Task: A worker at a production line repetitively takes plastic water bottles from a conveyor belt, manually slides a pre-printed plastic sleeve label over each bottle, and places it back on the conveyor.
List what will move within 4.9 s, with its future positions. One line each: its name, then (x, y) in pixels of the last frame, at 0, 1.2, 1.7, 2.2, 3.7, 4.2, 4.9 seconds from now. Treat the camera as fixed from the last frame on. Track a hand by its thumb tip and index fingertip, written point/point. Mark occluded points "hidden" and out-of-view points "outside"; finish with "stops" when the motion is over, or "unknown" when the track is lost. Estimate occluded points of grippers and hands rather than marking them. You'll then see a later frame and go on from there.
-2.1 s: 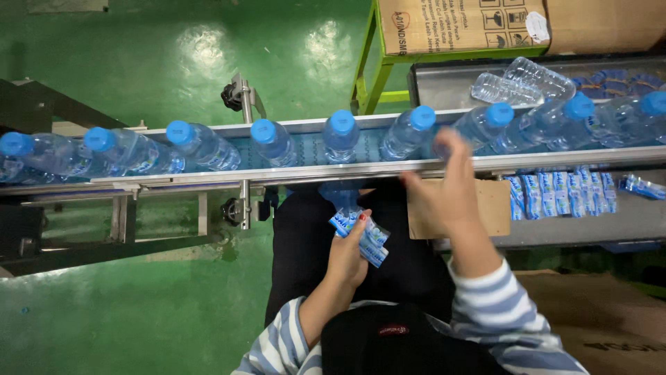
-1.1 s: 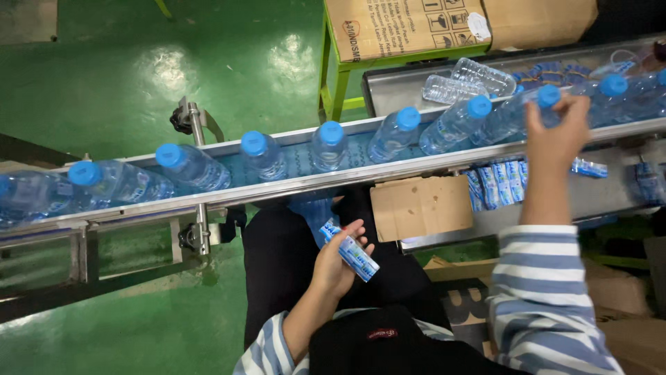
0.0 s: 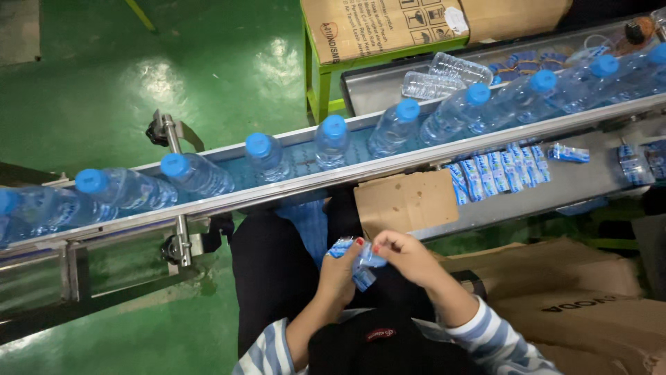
blue sleeve label: hidden hidden (377, 245) (465, 101) hidden hidden hidden
blue sleeve label: hidden hidden hidden hidden (626, 90) (590, 79) hidden
left hand: (364, 243)/(362, 242) (350, 236)/(361, 237) (355, 239)/(365, 238) (360, 244)/(375, 241) (351, 246)/(364, 241) (356, 244)/(365, 241) (359, 251)/(361, 251)
right hand: (377, 250)/(374, 252) (411, 166)/(451, 130) (391, 243)/(388, 239) (457, 109)/(485, 100) (649, 72)/(635, 92) (566, 86)/(619, 65) (366, 275)/(371, 263)

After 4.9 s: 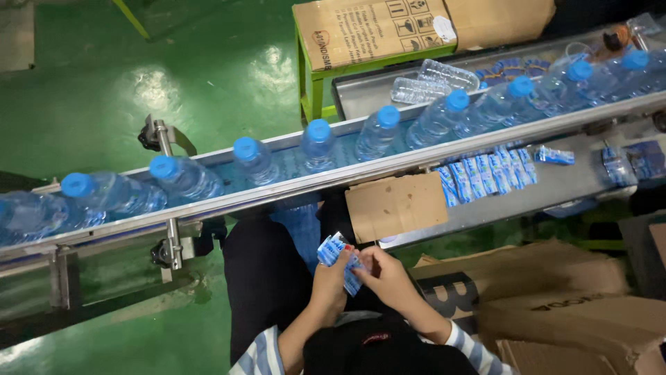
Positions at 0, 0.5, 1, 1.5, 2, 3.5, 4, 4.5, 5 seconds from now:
bunch of blue sleeve labels: (339, 262) (341, 269) (337, 267) (336, 267) (335, 270) (336, 267) (326, 274) (330, 277) (328, 270)
blue sleeve label: (355, 264) (380, 236) (633, 57) (563, 84) (519, 98) hidden hidden hidden hidden
blue sleeve label: hidden hidden hidden hidden hidden hidden (345, 264) (422, 97) (367, 138)
left hand: (349, 254)/(352, 254) (355, 254)/(347, 258) (350, 251)/(343, 260) (349, 252)/(343, 258) (347, 254)/(340, 260) (345, 260)/(343, 257) (338, 264)/(336, 261) (330, 257)/(332, 260) (326, 259)/(338, 252)
right hand: (356, 278)/(360, 266) (396, 241)/(392, 234) (630, 48)/(635, 63) (540, 89)/(584, 84) (503, 93)/(541, 83) (355, 275)/(359, 276) (354, 273)/(355, 268) (430, 117)/(430, 126) (350, 156)/(378, 109)

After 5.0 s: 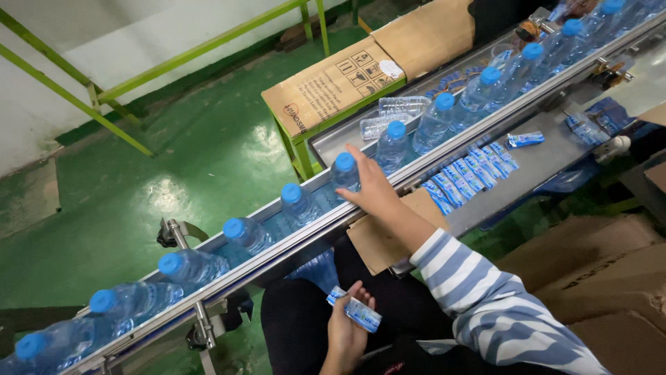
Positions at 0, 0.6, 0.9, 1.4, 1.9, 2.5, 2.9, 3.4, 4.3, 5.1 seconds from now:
bunch of blue sleeve labels: (355, 309) (349, 302) (345, 302) (356, 303) (354, 300) (352, 305) (357, 305) (356, 304) (337, 295) (317, 298)
blue sleeve label: hidden hidden hidden (426, 185) (404, 138) hidden hidden hidden hidden hidden
blue sleeve label: hidden hidden hidden hidden hidden (363, 297) (415, 170) (348, 158) hidden hidden
left hand: (350, 299)/(359, 290) (349, 292)/(353, 287) (348, 291)/(351, 286) (345, 292)/(359, 283) (346, 288)/(360, 280) (353, 290)/(358, 286) (348, 294)/(360, 285) (354, 290)/(359, 285) (326, 284)/(339, 274) (321, 286)/(319, 280)
right hand: (338, 198)/(348, 152) (362, 299)/(364, 299) (363, 303)/(362, 297) (437, 185)/(433, 191) (394, 152)/(420, 125) (366, 300)/(368, 299) (425, 173)/(423, 177) (360, 168)/(367, 173) (360, 247)/(360, 251) (322, 301)/(326, 285)

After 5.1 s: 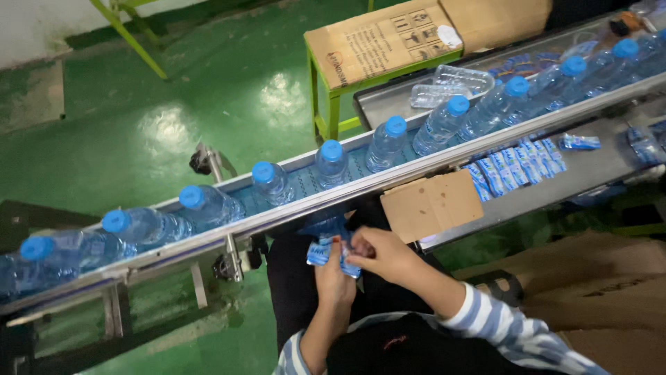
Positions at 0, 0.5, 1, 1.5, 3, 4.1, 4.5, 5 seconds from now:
bunch of blue sleeve labels: (333, 257) (349, 258) (335, 259) (330, 257) (299, 261) (292, 265) (280, 270) (277, 270)
blue sleeve label: hidden (367, 132) (308, 169) hidden hidden hidden hidden hidden
blue sleeve label: hidden hidden hidden hidden hidden (301, 233) (253, 188) hidden
left hand: (339, 246)/(338, 240) (341, 246)/(355, 237) (327, 249)/(339, 241) (324, 240)/(334, 236) (294, 247)/(299, 241) (282, 246)/(285, 246) (267, 260)/(281, 244) (262, 259)/(274, 245)
right hand: (347, 261)/(353, 246) (373, 155)/(380, 162) (300, 188)/(307, 146) (352, 243)/(351, 240) (301, 259)/(309, 245) (318, 234)/(316, 237) (250, 208)/(258, 172) (291, 223)/(294, 229)

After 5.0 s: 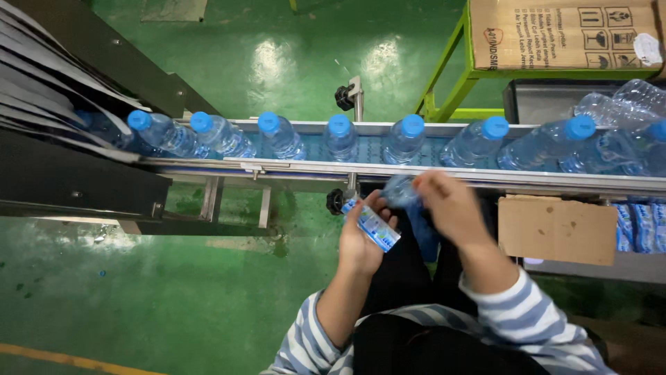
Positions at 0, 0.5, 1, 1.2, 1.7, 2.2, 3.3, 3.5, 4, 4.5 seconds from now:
bunch of blue sleeve labels: (371, 225) (351, 219) (345, 216) (341, 216) (319, 216) (289, 207) (271, 213) (281, 210) (295, 210) (268, 220)
blue sleeve label: (400, 191) (361, 138) hidden hidden hidden hidden hidden hidden hidden hidden
blue sleeve label: hidden hidden (365, 198) (389, 114) hidden hidden hidden hidden hidden hidden
blue sleeve label: hidden hidden hidden hidden hidden hidden hidden (295, 206) (293, 127) hidden
left hand: (363, 210)/(375, 201) (343, 209)/(356, 201) (336, 200)/(345, 192) (334, 204)/(347, 190) (311, 208)/(322, 198) (293, 199)/(293, 197) (263, 206)/(267, 196) (278, 199)/(281, 194) (287, 198)/(298, 186) (261, 209)/(267, 199)
right hand: (416, 186)/(414, 194) (350, 159)/(373, 113) (380, 202)/(380, 205) (386, 133)/(393, 144) (309, 153)/(317, 95) (292, 211)/(304, 182) (249, 204)/(264, 153) (295, 216)/(299, 206) (299, 146)/(308, 136) (248, 157)/(242, 106)

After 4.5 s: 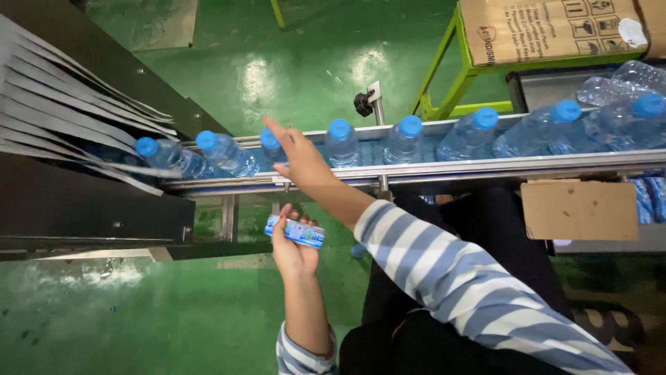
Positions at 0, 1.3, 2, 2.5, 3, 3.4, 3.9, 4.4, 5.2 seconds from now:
bunch of blue sleeve labels: (295, 231) hidden hidden hidden hidden (342, 172) (312, 153) (377, 152) (381, 165)
clear bottle with blue cap: hidden (278, 150) (199, 151) (410, 263) (455, 267) (454, 259) stops
clear bottle with blue cap: hidden (316, 145) (265, 130) (467, 275) (478, 263) stops
clear bottle with blue cap: hidden (348, 145) (442, 226) (517, 291) (509, 273) (523, 266) stops
clear bottle with blue cap: hidden hidden (548, 119) (548, 119) (548, 119) (548, 119) (404, 111) (447, 112) (470, 99)
clear bottle with blue cap: hidden hidden (614, 114) (614, 114) (614, 114) (614, 114) (614, 114) (494, 101) (521, 62)
clear bottle with blue cap: hidden hidden hidden outside outside outside outside (537, 93) (551, 45)
clear bottle with blue cap: hidden hidden hidden outside outside outside outside (568, 98) hidden
clear bottle with blue cap: hidden hidden hidden hidden outside outside outside (560, 107) hidden
left hand: (286, 222)/(290, 211) (309, 157)/(292, 135) (231, 162)/(212, 139) (425, 263)/(405, 239) (473, 240)/(446, 210) (368, 176)/(337, 158) (337, 157)/(313, 142) (406, 166)/(380, 134) (390, 193)/(412, 164)
right hand: (272, 171)/(265, 121) (328, 152)/(328, 128) (269, 150)/(245, 123) (487, 257)/(466, 236) (480, 207)/(480, 209) outside (632, 153)/(662, 126) (512, 163)/(511, 110) (449, 148)/(434, 121)

